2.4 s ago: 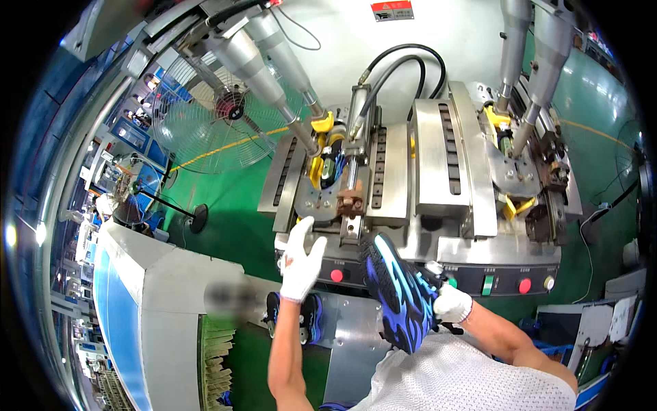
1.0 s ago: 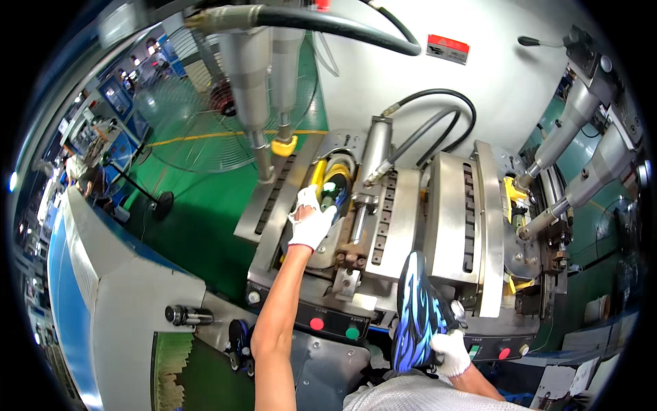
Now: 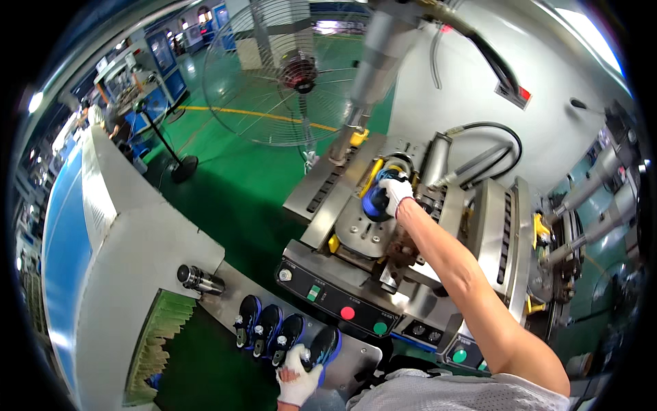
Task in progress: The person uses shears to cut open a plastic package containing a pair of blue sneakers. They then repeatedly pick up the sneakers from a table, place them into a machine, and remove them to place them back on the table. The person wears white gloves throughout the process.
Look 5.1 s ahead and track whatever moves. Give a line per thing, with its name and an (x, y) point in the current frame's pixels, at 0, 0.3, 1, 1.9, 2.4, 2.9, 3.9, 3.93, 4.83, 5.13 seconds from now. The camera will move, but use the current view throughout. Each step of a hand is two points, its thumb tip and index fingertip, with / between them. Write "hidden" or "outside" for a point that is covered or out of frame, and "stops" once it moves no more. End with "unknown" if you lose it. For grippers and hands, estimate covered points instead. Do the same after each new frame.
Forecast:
black and blue sneaker: (320, 352) (314, 373) (307, 356) stops
black and blue sneaker: hidden hidden (155, 389) (151, 375) (178, 397) outside (559, 376) (557, 374) (526, 260) (531, 265)
black and blue sneaker: hidden hidden hidden hidden hidden hidden (534, 273) (531, 269) (370, 384) (347, 366)
left hand: (320, 369)/(302, 349) (327, 385)/(310, 374) (315, 370)/(297, 360) (150, 380)/(145, 380) (183, 397)/(184, 397) (279, 407)/(285, 406) (505, 258)/(494, 238) (503, 258)/(492, 238) (348, 395)/(324, 376) (342, 370)/(320, 361)
right hand: (379, 186)/(383, 184) (385, 189)/(387, 189) (372, 185)/(380, 173) (424, 360)/(429, 335) (390, 403)/(399, 384) outside (519, 401)/(516, 383) (517, 399)/(516, 382) (501, 249)/(504, 250) (508, 255)/(511, 256)

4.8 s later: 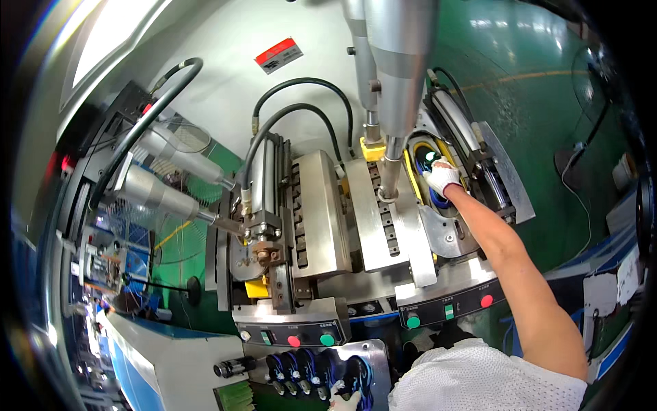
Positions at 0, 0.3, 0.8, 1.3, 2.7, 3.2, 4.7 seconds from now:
black and blue sneaker: (355, 382) (353, 362) (355, 363) (358, 358) hidden hidden hidden
left hand: (362, 393)/(339, 385) (366, 368)/(347, 369) (365, 374)/(344, 366) (336, 377)/(318, 371) unknown
right hand: (423, 172)/(431, 168) (425, 178)/(436, 172) (414, 324)/(401, 297) (354, 373)/(362, 356) unknown

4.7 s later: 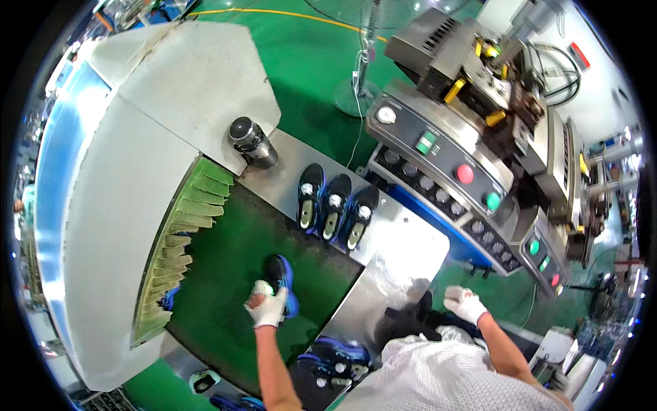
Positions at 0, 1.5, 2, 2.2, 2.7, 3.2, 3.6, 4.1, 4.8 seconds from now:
black and blue sneaker: hidden (469, 79) (426, 199) (407, 234) (366, 256) (375, 238) (371, 247) (371, 247) hidden
black and blue sneaker: (281, 287) (567, 216) (491, 84) (493, 93) (461, 85) (485, 84) (485, 84) (485, 84) hidden
left hand: (282, 290)/(265, 287) (477, 74)/(460, 55) (424, 210)/(405, 186) (399, 254)/(380, 238) (374, 274)/(356, 261) (389, 247)/(374, 235) (338, 280)/(321, 273) (266, 304)/(256, 300) (501, 299)/(504, 289)
right hand: (446, 303)/(448, 292) (569, 240)/(549, 221) (492, 84)/(487, 83) (463, 83)/(463, 81) (453, 77)/(454, 78) (470, 178)/(480, 148) (462, 215)/(461, 195) (435, 269)/(441, 267) (529, 351)/(520, 350)

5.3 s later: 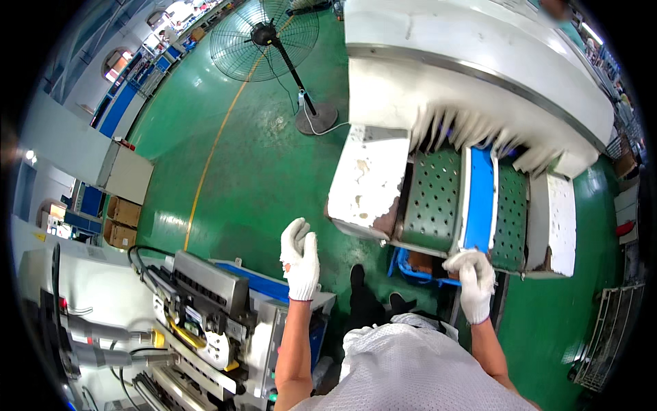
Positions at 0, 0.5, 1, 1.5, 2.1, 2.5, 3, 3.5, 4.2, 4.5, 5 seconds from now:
black pedestal fan: (265, 37) (265, 37) (265, 37) (265, 37) (265, 37) (265, 37) (265, 37) (281, 64) (266, 44) (266, 40) (275, 23)
left hand: (310, 236)/(300, 222) (338, 188)/(338, 182) (348, 186)/(349, 183) (288, 167)/(293, 164) (212, 148)/(211, 151) (206, 169)/(206, 170) (225, 73)/(226, 74) (255, 53)/(259, 53) (277, 55)/(283, 56) (278, 62)/(282, 63) (282, 47)/(286, 46)
right hand: (464, 262)/(457, 267) (376, 216)/(373, 208) (362, 203)/(364, 193) (303, 135)/(304, 137) (273, 134)/(280, 140) (264, 121)/(271, 126) (231, 84)/(239, 90) (288, 73)/(291, 73) (276, 79)/(281, 79) (275, 76)/(279, 76) (273, 60)/(277, 61)

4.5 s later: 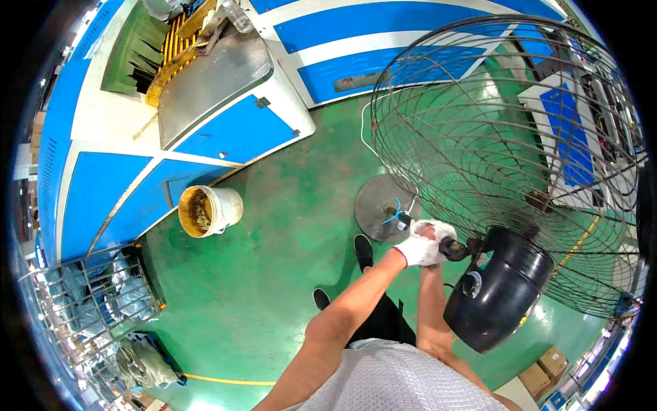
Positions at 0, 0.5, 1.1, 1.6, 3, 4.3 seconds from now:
black pedestal fan: (513, 257) (471, 283) outside (319, 379) (247, 300) (163, 283)
left hand: (448, 249)/(452, 235) (418, 267)/(416, 253) (338, 334)/(324, 326) (335, 318)/(319, 303) (313, 326)/(294, 302) (384, 366)/(362, 355)
right hand: (455, 248)/(446, 243) (430, 280)/(420, 276) (376, 299)/(362, 296) (398, 334)/(384, 332) (318, 345)/(315, 349) (508, 335)/(513, 329)

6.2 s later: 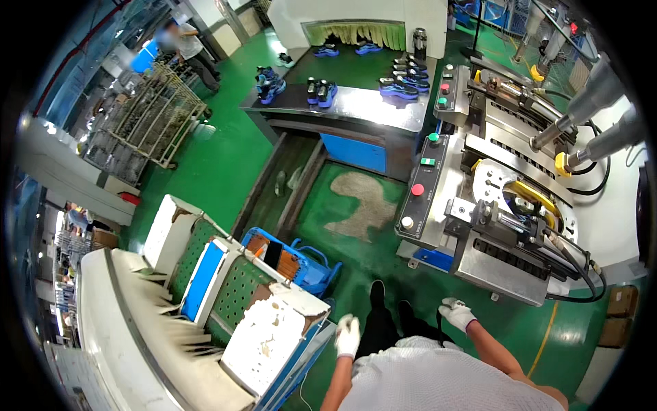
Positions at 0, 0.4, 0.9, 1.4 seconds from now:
left hand: (358, 322)/(352, 320) (390, 244)/(382, 244) (346, 230)/(340, 232) (337, 200)/(334, 202)
right hand: (443, 311)/(447, 304) (472, 326)/(476, 326) (459, 311)/(456, 314) (414, 326)/(412, 330)

